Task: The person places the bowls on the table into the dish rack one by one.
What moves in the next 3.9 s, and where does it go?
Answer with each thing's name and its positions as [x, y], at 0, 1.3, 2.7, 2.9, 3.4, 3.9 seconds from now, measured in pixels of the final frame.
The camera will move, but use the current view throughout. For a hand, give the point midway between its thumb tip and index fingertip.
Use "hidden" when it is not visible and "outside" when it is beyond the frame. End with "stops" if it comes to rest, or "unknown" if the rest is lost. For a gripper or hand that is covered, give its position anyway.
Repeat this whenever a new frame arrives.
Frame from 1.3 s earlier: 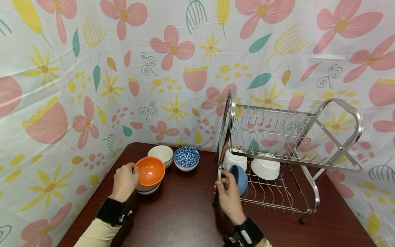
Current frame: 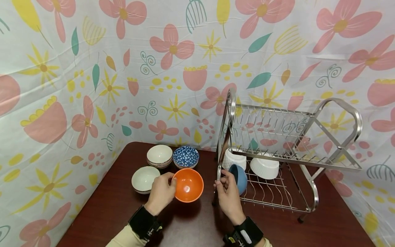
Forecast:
orange bowl: [188, 185] [200, 185] [239, 181] [243, 180] [255, 177] [260, 173]
left hand: [182, 179] [195, 177] [224, 185] stops
right hand: [226, 176] [219, 179] [257, 171] [262, 171] [276, 174] [280, 174]

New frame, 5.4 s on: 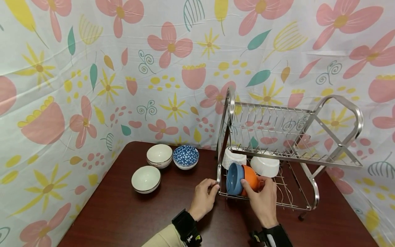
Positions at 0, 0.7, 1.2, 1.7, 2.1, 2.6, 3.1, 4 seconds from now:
right hand: [256, 180] [257, 179] [257, 178] [255, 174] [244, 173] [230, 176] [226, 175] [225, 175]

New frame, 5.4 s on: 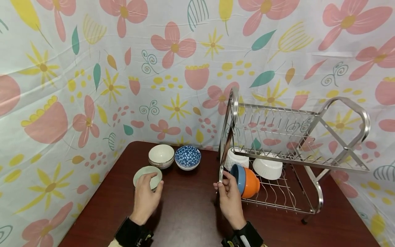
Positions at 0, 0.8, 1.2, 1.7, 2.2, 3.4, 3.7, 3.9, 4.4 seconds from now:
pale green bowl with dark rim: [147, 176] [147, 176] [148, 180] [148, 179] [149, 180] [174, 182] [183, 185] [188, 186] [196, 185]
left hand: [165, 178] [140, 180] [142, 182] [142, 183] [143, 184] [169, 182] [178, 184] [182, 183] [190, 181]

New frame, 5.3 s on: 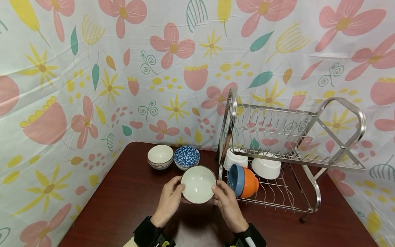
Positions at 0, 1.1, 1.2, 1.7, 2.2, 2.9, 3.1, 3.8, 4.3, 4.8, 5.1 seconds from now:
pale green bowl with dark rim: [199, 185] [222, 183] [226, 182] [243, 178] [255, 178] [267, 176] [270, 176] [263, 177] [259, 181] stops
left hand: [191, 181] [217, 189] [221, 190] [227, 187] stops
right hand: [217, 184] [241, 179] [245, 176] [264, 174] [277, 175] [285, 176] [285, 176] [271, 178] [265, 180] stops

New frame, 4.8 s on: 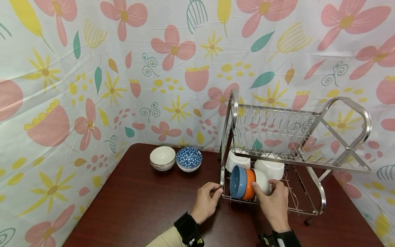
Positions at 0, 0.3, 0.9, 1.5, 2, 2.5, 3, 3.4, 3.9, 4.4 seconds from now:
left hand: [229, 191] [228, 190] [229, 190] [228, 190] [228, 189] [228, 190] [224, 189] [209, 180] [190, 167] [188, 167]
right hand: [268, 183] [268, 183] [270, 181] [253, 175] [236, 175] [229, 177] stops

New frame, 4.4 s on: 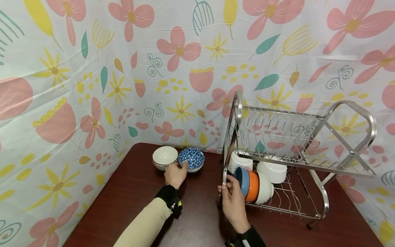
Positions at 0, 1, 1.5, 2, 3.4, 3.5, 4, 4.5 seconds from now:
blue and white patterned bowl: [191, 158] [193, 164] [194, 164] [193, 165] [198, 172] [199, 172] [209, 178] [215, 181]
plain white shallow bowl: [193, 171] [195, 176] [196, 177] [189, 163] stops
left hand: [190, 167] [188, 167] [188, 163] [188, 160] [191, 170] [191, 171] [201, 174] [206, 177]

